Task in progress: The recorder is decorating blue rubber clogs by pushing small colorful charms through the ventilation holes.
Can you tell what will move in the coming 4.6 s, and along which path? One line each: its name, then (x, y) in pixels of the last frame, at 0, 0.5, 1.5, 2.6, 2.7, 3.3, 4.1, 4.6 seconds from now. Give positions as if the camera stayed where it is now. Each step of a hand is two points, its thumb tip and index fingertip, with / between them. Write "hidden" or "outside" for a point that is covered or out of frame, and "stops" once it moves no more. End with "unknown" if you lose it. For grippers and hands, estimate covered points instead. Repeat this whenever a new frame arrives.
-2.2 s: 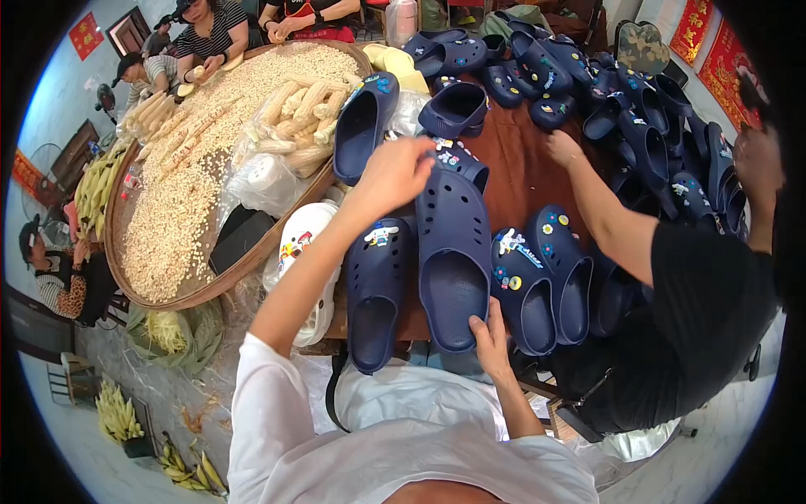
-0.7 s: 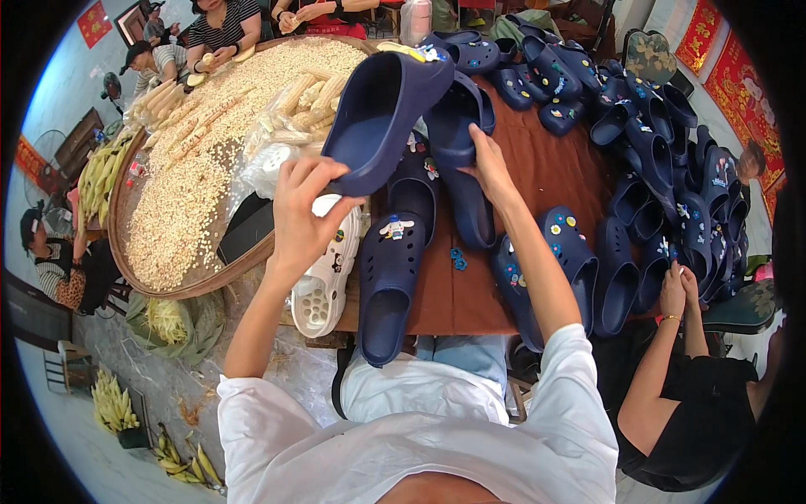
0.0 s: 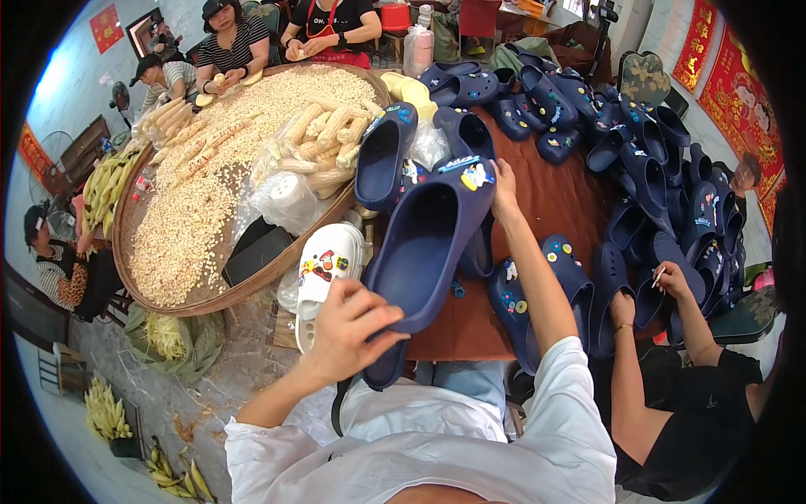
plain navy clog: (469, 139) (483, 173) (483, 173) (483, 173) (483, 173) (483, 173) hidden hidden
navy clog with green charm: (431, 239) (447, 330) (450, 358) stops
blue Alice lettering charm: (458, 164) (458, 164) (458, 164) (447, 306) (448, 305) (443, 307) (459, 284) (459, 284)
white cartoon dog charm: (477, 178) (477, 178) (477, 178) (477, 178) (477, 178) (477, 178) (477, 178) (480, 319)
left hand: (397, 335)/(399, 315) (436, 431)/(445, 424) (450, 364)/(451, 343) (457, 361)/(452, 342) (457, 361)/(452, 342) (453, 357)/(451, 344) (443, 357)/(444, 343) (442, 356)/(444, 343)
right hand: (490, 159)/(494, 158) (482, 253)/(473, 249) (470, 302)/(472, 288) (441, 309)/(455, 297) (442, 309)/(455, 298) (444, 311)/(453, 303) (461, 298)/(478, 295) (456, 319)/(476, 314)

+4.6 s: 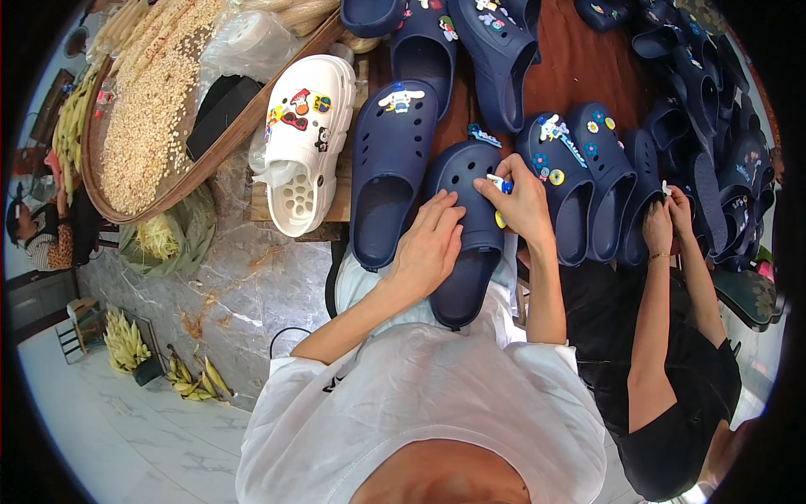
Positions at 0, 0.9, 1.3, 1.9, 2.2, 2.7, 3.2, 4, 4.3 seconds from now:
white cartoon dog charm: (500, 184) (466, 125) stops
round yellow charm: (500, 219) (500, 219) (506, 215) (487, 126) (449, 124) stops
blue flower charm: hidden (449, 232) (449, 232) (449, 232) (449, 232) (449, 232) (455, 229) (477, 134) (457, 140)
left hand: (456, 229)/(460, 211) (445, 248)/(442, 210) (460, 232)/(451, 201) (452, 227)/(444, 204) (444, 228)/(443, 208) (457, 272)/(433, 221) (444, 273)/(423, 218) (449, 276)/(431, 216) (455, 232)/(439, 208)
right hand: (476, 182)/(500, 179) (484, 151)/(500, 151) (496, 209)/(510, 215) (481, 126)/(486, 119) (483, 139)/(489, 128) (459, 237)/(467, 214) (443, 236)/(459, 210) (483, 132)/(481, 128) (475, 123)/(479, 114)

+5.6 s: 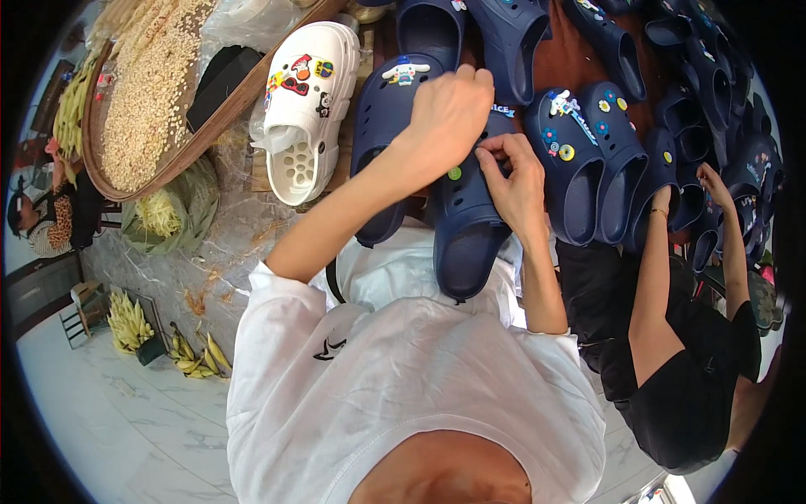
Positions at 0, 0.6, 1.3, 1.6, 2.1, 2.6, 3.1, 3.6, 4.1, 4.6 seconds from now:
navy clog with green charm: (471, 208) (475, 202) (476, 209) (475, 211) (477, 214) (471, 210) (477, 199) (490, 121) outside outside
left hand: (480, 90)/(473, 89) (462, 181)/(461, 150) (444, 233)/(431, 175) (444, 228)/(432, 172) (445, 231)/(433, 173) (448, 232)/(434, 173) (447, 230)/(435, 168) (447, 159)/(437, 84) (409, 202)/(410, 167) (417, 183)/(398, 149)
right hand: (481, 153)/(486, 149) (464, 165)/(478, 151) (452, 167)/(459, 155) (448, 168)/(465, 152) (454, 162)/(466, 159) (461, 159)/(473, 160) (519, 159)/(519, 156) (494, 214)/(520, 168) (525, 9)/(527, 2) outside

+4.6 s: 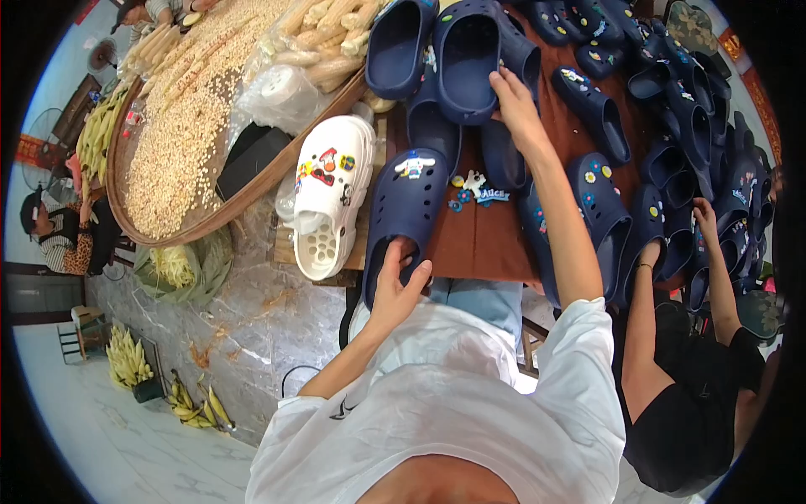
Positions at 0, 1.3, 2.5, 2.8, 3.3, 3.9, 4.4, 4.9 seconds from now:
navy clog with green charm: (467, 58) (444, 129) stops
navy clog with bottle charm: (501, 157) (511, 141) (474, 277) stops
small lavender charm: hidden hidden (500, 252) (501, 253) (497, 260) (506, 249) (501, 175) (497, 183)
left hand: (425, 263)/(408, 233) (424, 262)/(423, 249) (461, 284)/(469, 260) (460, 282)/(468, 258) (457, 286)/(465, 262) (457, 282)/(467, 261) (460, 286)/(472, 266) (460, 287)/(472, 270)
right hand: (493, 71)/(494, 66) (508, 118)/(515, 124) (498, 260)/(514, 258) (503, 259)/(512, 258) (501, 250)/(510, 251) (501, 249)/(509, 254) (496, 173)/(497, 171) (467, 248)/(464, 225)

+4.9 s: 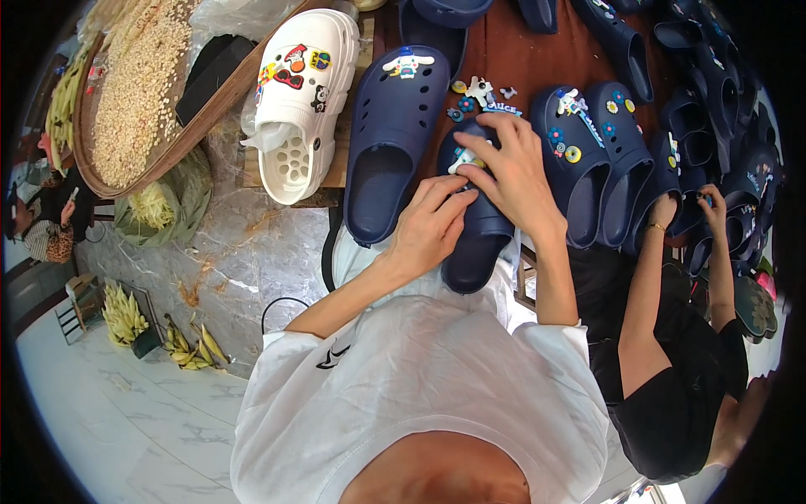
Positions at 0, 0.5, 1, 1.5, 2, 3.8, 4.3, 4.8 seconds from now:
white long-eared dog charm: (466, 159) (463, 167) (499, 88) (463, 101) stops
lavender heart charm: (503, 162) (503, 162) (503, 162) (507, 161) (515, 155) (514, 167) (515, 167) (500, 100)
left hand: (459, 211)/(474, 192) (460, 213)/(469, 192) (461, 207)/(467, 191) (460, 206)/(466, 192) (459, 209)/(466, 195) (467, 231)/(480, 173) (469, 232)/(479, 172) (470, 241)/(464, 182)
right hand: (470, 166)/(466, 138) (463, 170)/(468, 155) (486, 86)/(495, 78) (494, 159)/(514, 139) (492, 146)/(514, 142) (501, 156)/(521, 157) (516, 157)/(519, 161) (502, 108)/(504, 97)

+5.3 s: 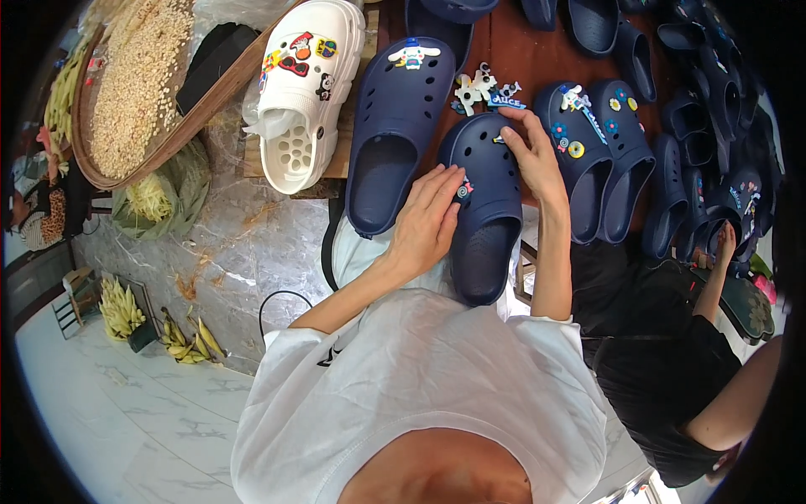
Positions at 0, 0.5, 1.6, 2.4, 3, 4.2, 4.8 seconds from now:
navy clog with bottle charm: (482, 208) (481, 206) (479, 204) (471, 190) (464, 194) (458, 199) (453, 211)
small pink and teal ring charm: (465, 190) (465, 190) (471, 184) (495, 168) (497, 140) hidden hidden
lavender bear charm: hidden hidden (491, 196) (491, 196) (491, 196) (485, 205) (513, 95)
left hand: (453, 206)/(461, 170) (449, 203)/(469, 174) (472, 248)/(443, 190) (446, 231)/(433, 168) (437, 221)/(422, 166) (432, 237)/(423, 173) (419, 245)/(409, 185)
right hand: (502, 130)/(499, 114) (491, 181)/(506, 148) (464, 199)/(483, 172) (482, 173)/(504, 169) (505, 131)/(509, 131) (473, 162)/(492, 156) (512, 85)/(511, 84)

